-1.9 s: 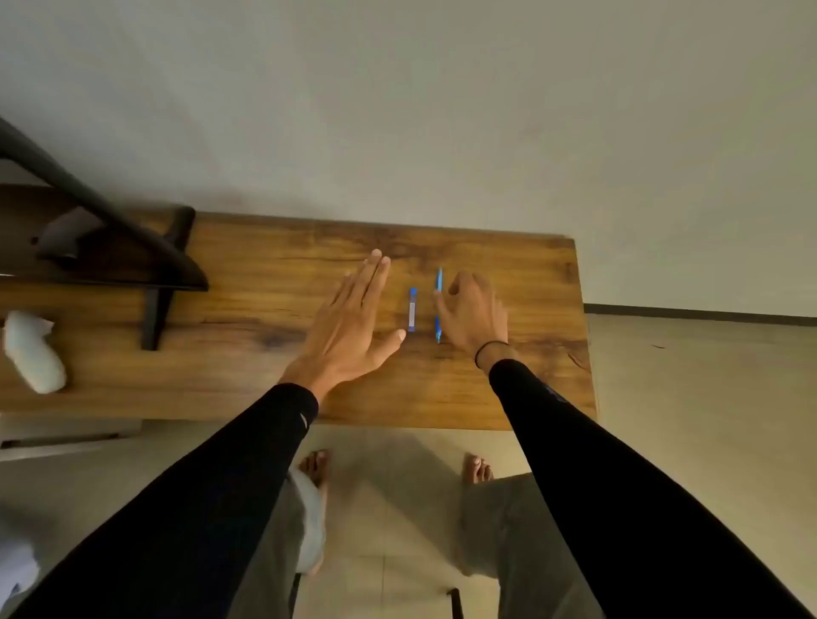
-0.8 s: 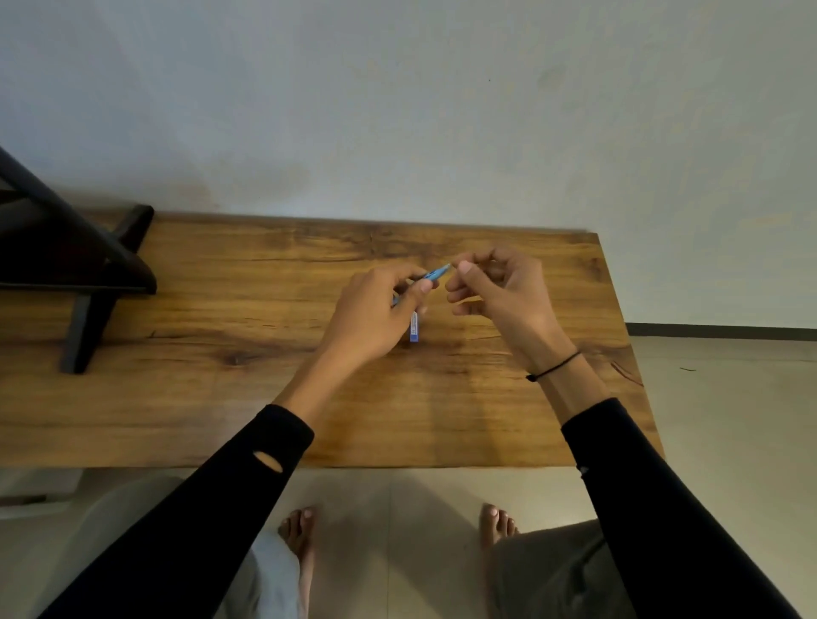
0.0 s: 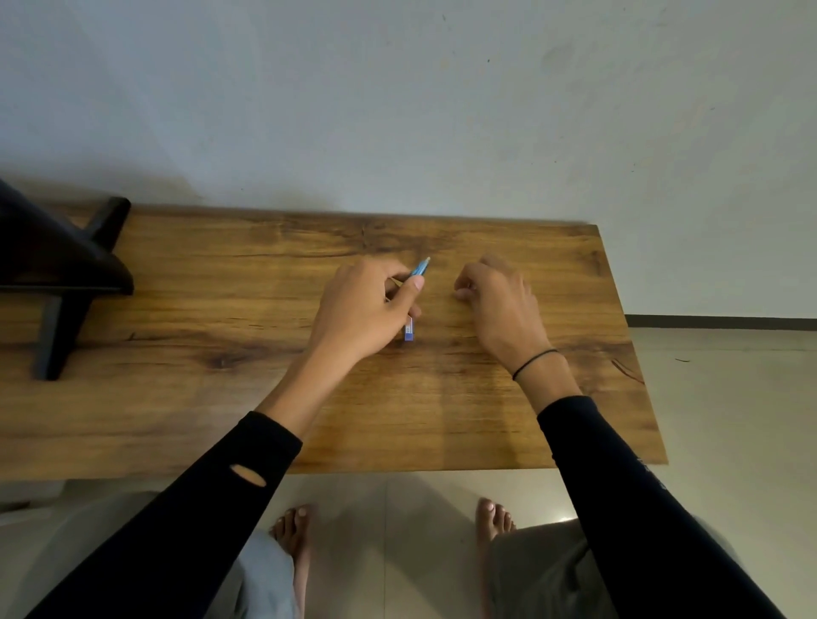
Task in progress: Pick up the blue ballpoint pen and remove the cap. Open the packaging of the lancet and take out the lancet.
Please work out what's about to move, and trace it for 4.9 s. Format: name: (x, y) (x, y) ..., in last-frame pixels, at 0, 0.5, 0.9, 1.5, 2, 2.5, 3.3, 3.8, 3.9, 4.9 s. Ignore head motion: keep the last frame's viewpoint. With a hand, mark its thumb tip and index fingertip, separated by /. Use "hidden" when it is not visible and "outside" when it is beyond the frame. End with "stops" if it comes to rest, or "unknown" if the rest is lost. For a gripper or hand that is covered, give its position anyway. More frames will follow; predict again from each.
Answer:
blue pen (mechanical pencil): (406, 282) (416, 289) (420, 291) (413, 290) (419, 305) (451, 324) (464, 363) stops
small clear refill case: (408, 324) (408, 324) (408, 324) (408, 324) hidden hidden (406, 307) (410, 301) (408, 300) (373, 288)
blue refill case cap: hidden hidden hidden hidden hidden hidden (410, 288) (432, 281) (430, 281) (421, 291)
tiny pencil eraser plug: (428, 259) (441, 266) (449, 268) hidden hidden hidden hidden hidden hidden hidden
left hand: (417, 273)/(422, 287) (432, 279)/(431, 291) (438, 281)/(440, 291) (424, 275)/(427, 293) (433, 270)/(439, 278) (440, 284)/(450, 300) (410, 309)/(388, 316) (411, 308)/(398, 303) (409, 307)/(395, 303) (369, 291)/(360, 299)
right hand: (468, 290)/(463, 293) (459, 260)/(454, 260) (452, 263)/(450, 271) (474, 297)/(482, 298) (459, 255)/(458, 273) (440, 267)/(445, 281) (436, 313)/(453, 316) (439, 269)/(436, 283) (435, 271)/(432, 282) (430, 284)/(431, 292)

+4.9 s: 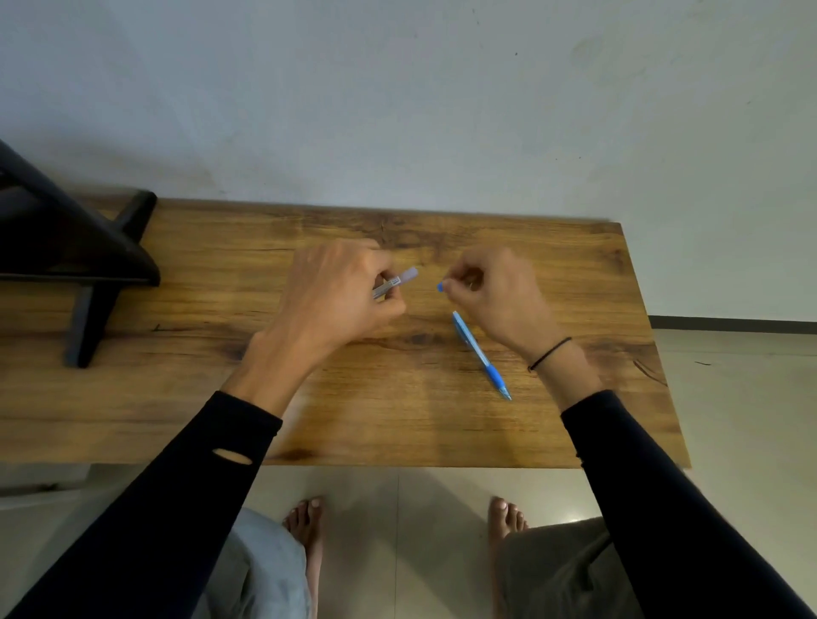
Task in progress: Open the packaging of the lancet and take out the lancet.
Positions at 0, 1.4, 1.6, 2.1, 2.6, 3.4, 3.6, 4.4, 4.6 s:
small clear refill case: (393, 283) (473, 266) (486, 265) (449, 245) (408, 287) (431, 285) (442, 284) stops
blue refill case cap: (442, 287) (426, 322) stops
left hand: (389, 287)/(380, 294) (447, 269)/(458, 251) (475, 256)/(460, 248) (414, 242)/(425, 223) (397, 289)/(396, 279) (469, 276)/(470, 259) (471, 277)/(476, 260) (471, 275)/(457, 274) (471, 267)/(459, 266)
right hand: (450, 281)/(450, 289) (555, 222)/(469, 211) (555, 222)/(468, 213) (586, 213)/(496, 198) (595, 204)/(500, 188) (575, 200)/(483, 194) (576, 198)/(485, 191) (566, 202)/(478, 195) (568, 202)/(478, 193)

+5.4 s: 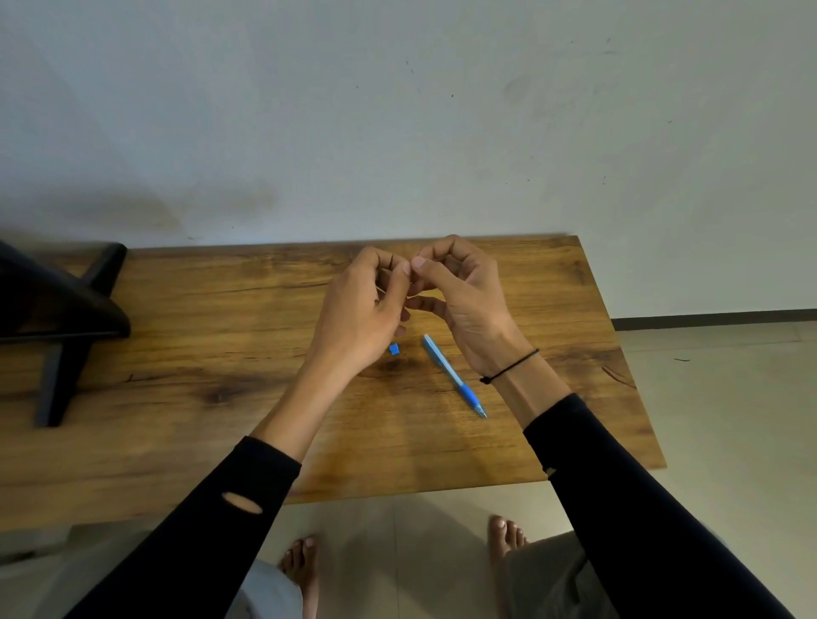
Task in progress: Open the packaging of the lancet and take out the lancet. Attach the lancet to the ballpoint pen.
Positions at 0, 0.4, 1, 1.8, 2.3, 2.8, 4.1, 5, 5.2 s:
blue pen (mechanical pencil): (454, 375) (454, 375) (442, 357) (416, 301) (414, 300) (412, 302) (409, 294) (404, 296) (411, 303)
left hand: (408, 264)/(406, 271) (453, 339)/(410, 369) (447, 331)/(435, 348) (424, 305)/(424, 297) (423, 300)/(422, 294) (423, 301)/(420, 294) (416, 293)/(413, 293) (413, 296)/(411, 295) (420, 302)/(416, 301)
right hand: (415, 266)/(417, 268) (449, 256)/(450, 257) (462, 259)/(464, 262) (434, 267)/(436, 262) (437, 264)/(438, 256) (438, 261)/(438, 252) (446, 266)/(445, 254) (468, 270)/(470, 270) (458, 257)/(453, 247)

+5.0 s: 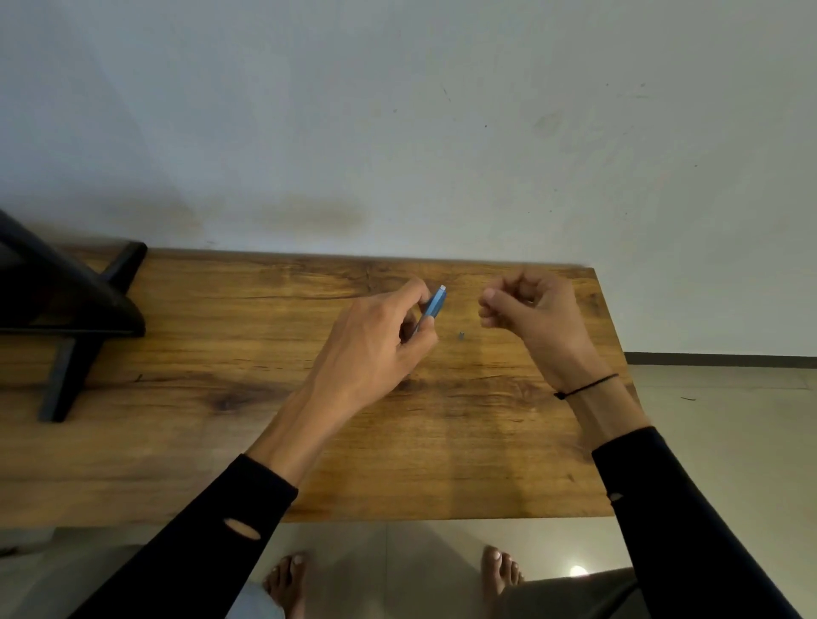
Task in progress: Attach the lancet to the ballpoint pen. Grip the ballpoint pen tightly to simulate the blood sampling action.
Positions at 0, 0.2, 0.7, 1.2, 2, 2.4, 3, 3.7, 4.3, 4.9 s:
blue pen (mechanical pencil): (425, 318) (431, 325) (428, 329) (422, 336) (413, 318) (414, 321) (415, 332) (416, 336) (419, 335) (471, 293)
small translucent pen cap: (461, 336) (461, 336) (461, 336) (461, 336) (461, 336) (465, 318) (471, 289) (462, 299) (459, 311) (515, 260)
tiny pencil eraser plug: hidden hidden (454, 296) (450, 290) (444, 283) (446, 286) (452, 298) hidden hidden hidden
left hand: (432, 318)/(431, 316) (440, 324)/(435, 323) (436, 325)/(435, 322) (436, 328)/(436, 321) (426, 310)/(422, 306) (429, 313)/(424, 309) (431, 320)/(429, 312) (432, 325)/(430, 317) (435, 327)/(435, 316) (457, 346)/(436, 318)
right hand: (487, 295)/(489, 295) (479, 282)/(475, 271) (458, 295)/(456, 288) (457, 306)/(455, 299) (460, 344)/(443, 338) (449, 355)/(436, 348) (477, 288)/(488, 269) (469, 299)/(472, 276) (459, 309)/(464, 291) (508, 264)/(495, 264)

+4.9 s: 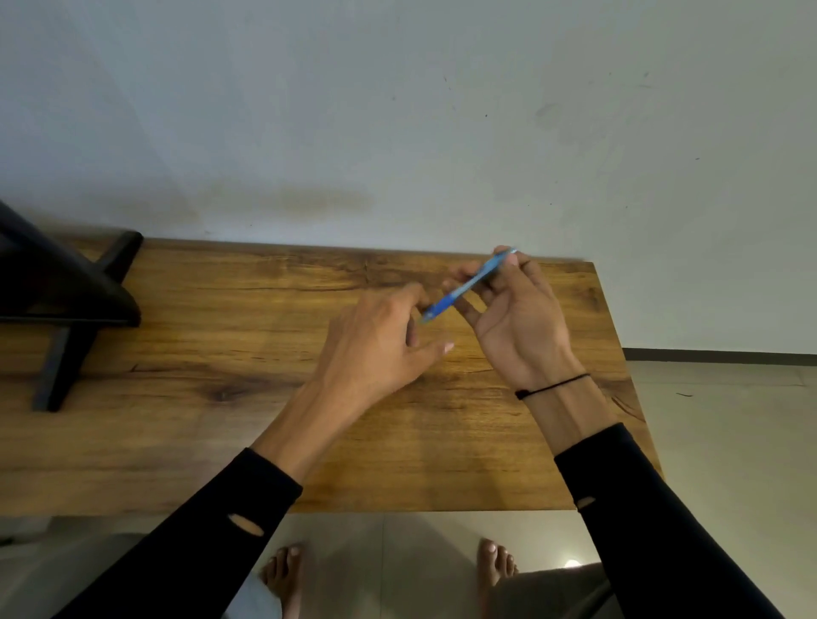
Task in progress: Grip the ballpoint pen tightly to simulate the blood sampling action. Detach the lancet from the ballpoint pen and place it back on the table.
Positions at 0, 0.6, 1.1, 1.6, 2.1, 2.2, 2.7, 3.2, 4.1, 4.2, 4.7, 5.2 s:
blue pen (mechanical pencil): (468, 286) (676, 191) outside outside outside outside (802, 38) (522, 315) (490, 343) stops
small clear refill case: hidden hidden hidden (392, 325) (392, 325) (392, 325) (392, 325) (392, 325) (383, 328) (385, 329) (384, 331) (412, 327)
small translucent pen cap: (513, 253) (741, 173) outside outside outside outside outside (502, 258) (476, 299) (473, 303) hidden hidden
left hand: (454, 339)/(434, 311) (429, 349)/(425, 347) (427, 346)/(421, 346) (406, 384)/(395, 361) (407, 385)/(393, 366) (409, 385)/(395, 366) (401, 384)/(387, 365) (395, 379)/(381, 357) (385, 329)/(377, 317) (383, 326)/(378, 318) (381, 332)/(375, 334) (413, 329)/(408, 322)
right hand: (507, 257)/(493, 256) (718, 164)/(698, 208) outside outside outside outside outside/(779, 68) (494, 259)/(496, 268) (432, 322)/(437, 314) (408, 350)/(403, 334) (419, 334)/(426, 331) (431, 312)/(438, 311)

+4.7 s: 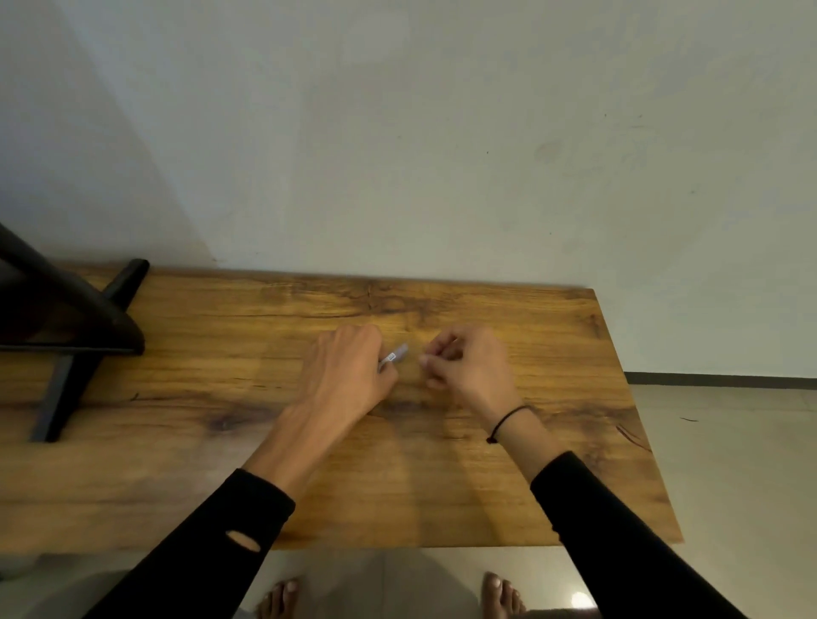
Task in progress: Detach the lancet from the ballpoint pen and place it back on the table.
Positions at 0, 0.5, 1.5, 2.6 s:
small clear refill case: (388, 360) (416, 356) (425, 347) (455, 398)
blue refill case cap: hidden hidden (431, 326) (448, 374)
left hand: (385, 360)/(379, 362) (417, 358)/(412, 350) (433, 356)/(421, 339) (469, 408)/(444, 342)
right hand: (423, 361)/(430, 359) (435, 341)/(441, 339) (425, 340)/(431, 327) (474, 361)/(487, 350)

